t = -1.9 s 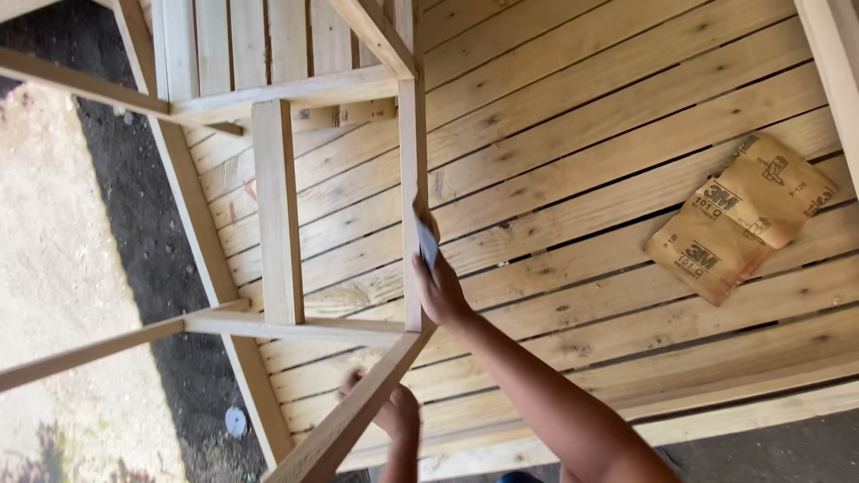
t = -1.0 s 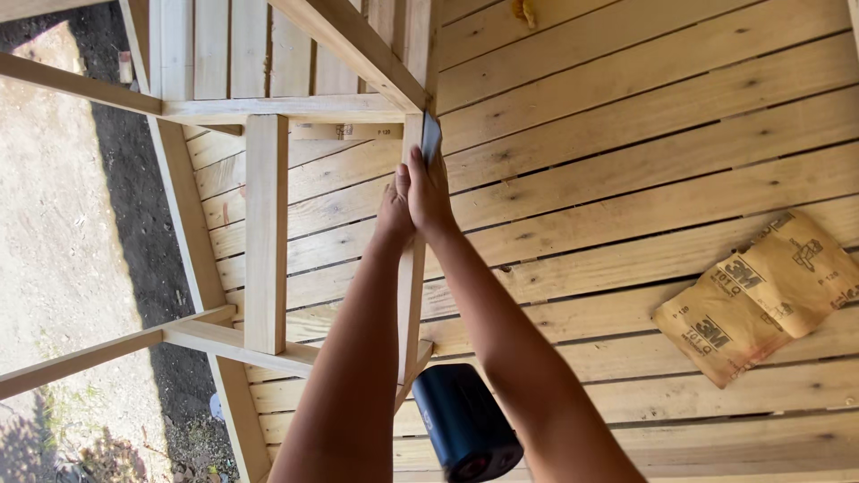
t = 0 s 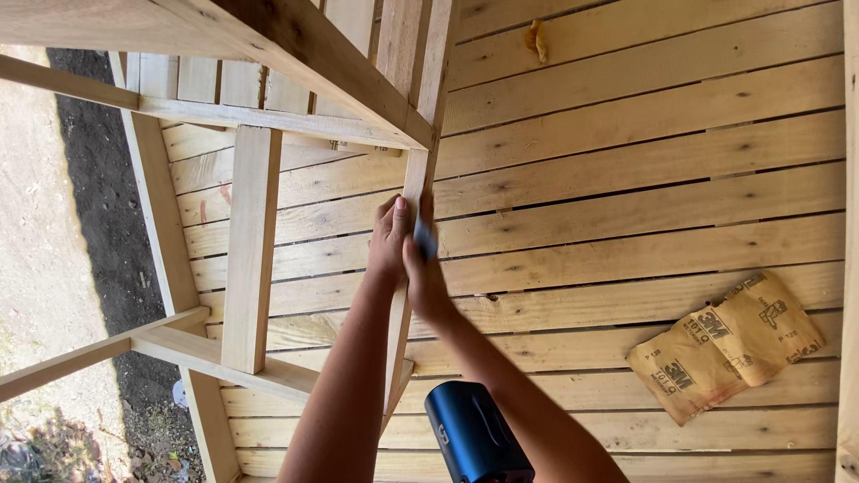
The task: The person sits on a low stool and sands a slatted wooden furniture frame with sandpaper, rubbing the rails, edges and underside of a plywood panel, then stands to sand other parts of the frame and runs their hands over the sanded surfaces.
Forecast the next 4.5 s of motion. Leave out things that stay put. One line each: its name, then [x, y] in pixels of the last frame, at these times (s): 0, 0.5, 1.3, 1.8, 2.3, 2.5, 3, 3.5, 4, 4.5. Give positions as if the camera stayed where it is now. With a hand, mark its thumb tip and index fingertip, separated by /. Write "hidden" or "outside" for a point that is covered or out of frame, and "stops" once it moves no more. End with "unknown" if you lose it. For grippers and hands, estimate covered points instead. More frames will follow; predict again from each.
folded sandpaper sheet, dark grit with tan back: [425, 237] [426, 235] [427, 228] [433, 202] [437, 162] [416, 306] [404, 364] [393, 416] [395, 395] [414, 321]
left hand: [399, 202]/[412, 202] [402, 206]/[410, 205] [403, 201]/[412, 202] [399, 203]/[413, 206] [398, 200]/[412, 202] [400, 199]/[415, 205] [403, 216]/[410, 222] [390, 243]/[401, 254] stops
right hand: [410, 224]/[423, 184] [412, 222]/[426, 180] [413, 210]/[407, 186] [420, 203]/[423, 172] [424, 185]/[425, 157] [397, 266]/[416, 226] [378, 334]/[410, 281] [367, 395]/[393, 348] [397, 344]/[397, 320] [397, 331]/[410, 298]

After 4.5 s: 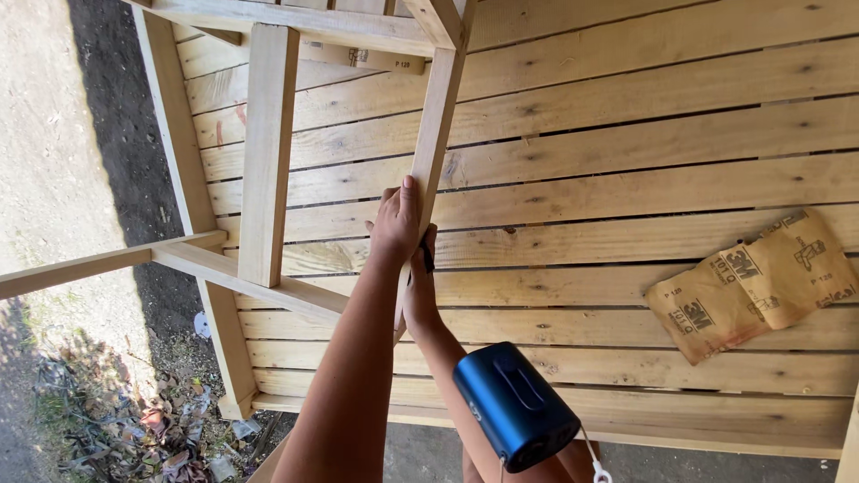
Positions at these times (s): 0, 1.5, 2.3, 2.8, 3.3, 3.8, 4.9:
folded sandpaper sheet, dark grit with tan back: [427, 255] [402, 303] [408, 293] [410, 307] [407, 317] [414, 293] [420, 270]
left hand: [406, 177]/[421, 192] [399, 183]/[409, 195] [399, 180]/[410, 191] [407, 183]/[416, 201] [409, 182]/[416, 199] [405, 186]/[420, 215] [405, 195]/[418, 221]
right hand: [410, 262]/[424, 235] [387, 325]/[410, 280] [408, 289]/[421, 253] [413, 304]/[419, 272] [406, 313]/[416, 277] [416, 273]/[423, 231] [419, 252]/[433, 217]

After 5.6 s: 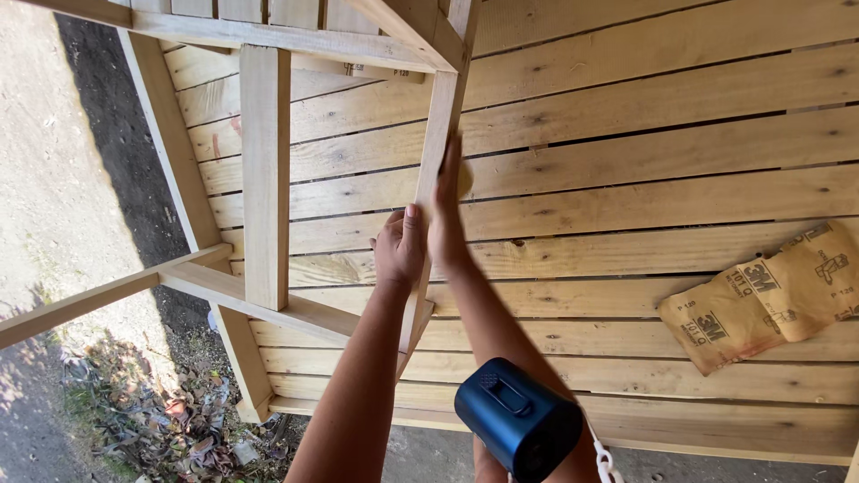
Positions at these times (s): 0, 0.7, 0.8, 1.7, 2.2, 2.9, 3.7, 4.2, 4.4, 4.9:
folded sandpaper sheet, dark grit with tan back: [458, 174] [422, 291] [429, 290] [421, 336] [440, 240] [476, 168] [483, 189] [494, 273] [513, 249] [333, 215]
left hand: [410, 206]/[425, 235] [408, 211]/[419, 244] [407, 213]/[421, 243] [416, 217]/[431, 237] [395, 211]/[409, 208] [359, 225]/[363, 211] [415, 251]/[411, 233] [454, 296]/[464, 283] [412, 319]/[413, 303] [159, 440]/outside
right hand: [438, 198]/[455, 157] [392, 277]/[435, 233] [401, 281]/[431, 236] [395, 331]/[416, 277] [409, 272]/[428, 215] [416, 203]/[405, 179] [429, 210]/[419, 182] [491, 250]/[489, 239] [519, 230]/[520, 222] [367, 134]/[362, 112]

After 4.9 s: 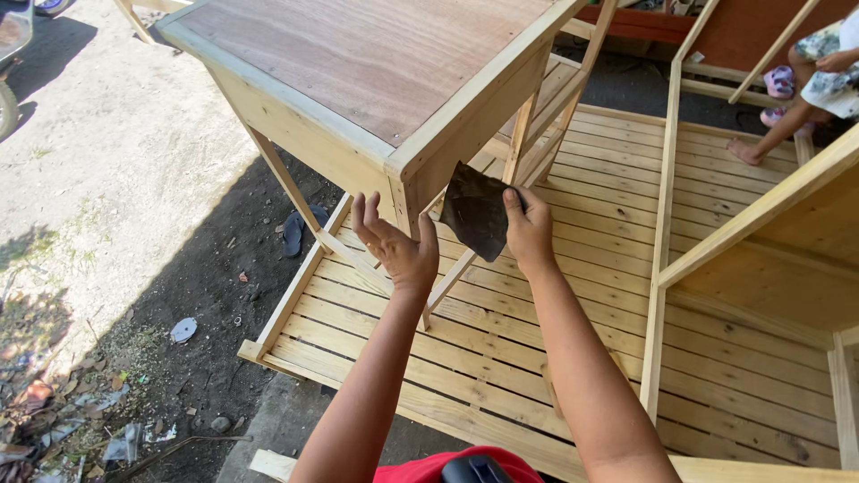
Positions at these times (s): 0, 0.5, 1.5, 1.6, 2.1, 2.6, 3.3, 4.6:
folded sandpaper sheet, dark grit with tan back: [476, 211] [520, 112] [535, 136] [540, 144] [558, 179] [543, 201] [511, 245] [545, 245]
wooden table with plywood top and slatted shelves: [476, 154] [478, 134] [459, 164] [460, 173] [484, 191] [477, 187] [473, 210] [493, 202]
left hand: [421, 220]/[376, 196] [400, 207]/[343, 215] [411, 246]/[377, 235] [409, 256]/[379, 247] [358, 266]/[321, 256] [281, 242]/[246, 220] [246, 220]/[202, 232] [456, 214]/[457, 229]
right hand: [507, 191]/[497, 195] [564, 87]/[550, 90] [552, 92]/[532, 92] [559, 98]/[539, 98] [590, 141]/[564, 133] [578, 177]/[552, 160] [542, 209]/[524, 207] [554, 212]/[556, 202]

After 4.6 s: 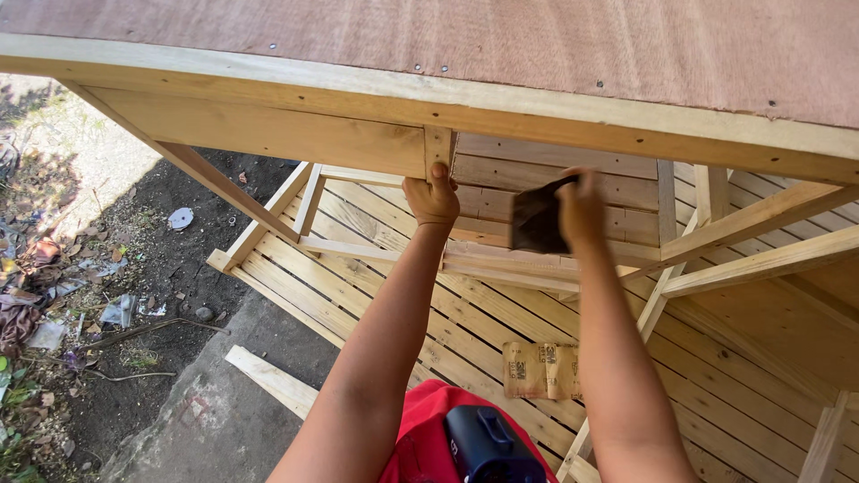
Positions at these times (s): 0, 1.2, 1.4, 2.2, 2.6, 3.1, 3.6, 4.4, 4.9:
folded sandpaper sheet, dark grit with tan back: [544, 217] [609, 262] [596, 259] [523, 210] [467, 170] [460, 170] [461, 167] [561, 239] [614, 260]
left hand: [438, 163]/[446, 178] [452, 191]/[461, 201] [452, 185]/[460, 199] [430, 179]/[424, 167] [423, 181]/[416, 152] [428, 187]/[413, 149] [431, 188]/[413, 150] [432, 184]/[429, 172] [426, 183]/[433, 188]
right hand: [563, 182]/[571, 170] [548, 255]/[547, 225] [544, 236]/[566, 208] [476, 228]/[476, 196] [494, 146]/[473, 142] [461, 175]/[443, 163] [461, 175]/[438, 179] [501, 239]/[507, 206] [555, 245]/[562, 213]

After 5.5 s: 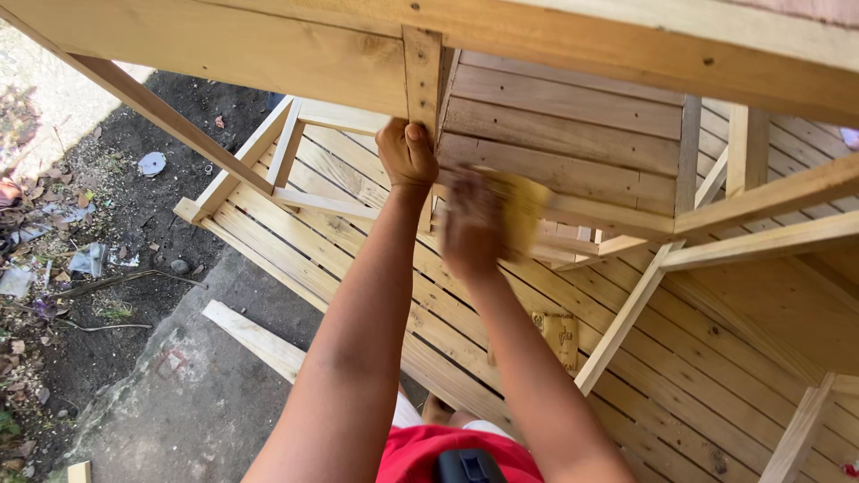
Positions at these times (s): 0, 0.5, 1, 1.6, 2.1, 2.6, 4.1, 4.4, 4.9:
folded sandpaper sheet, dark grit with tan back: [505, 211] [521, 207] [567, 213] [493, 175] [501, 180] [495, 147] [480, 110] [501, 160] [511, 163]
left hand: [417, 119]/[423, 137] [412, 126]/[417, 139] [414, 132]/[418, 143] [418, 125]/[426, 133] [420, 132]/[425, 140] [419, 135]/[426, 140] [412, 141]/[421, 155] [409, 142]/[419, 160] [399, 139]/[410, 157]
right hand: [460, 209]/[464, 181] [480, 201]/[483, 164] [520, 190]/[526, 157] [448, 183]/[452, 153] [448, 185]/[445, 159] [450, 176]/[441, 152] [426, 140]/[429, 109] [470, 211]/[458, 181] [470, 211]/[460, 181]

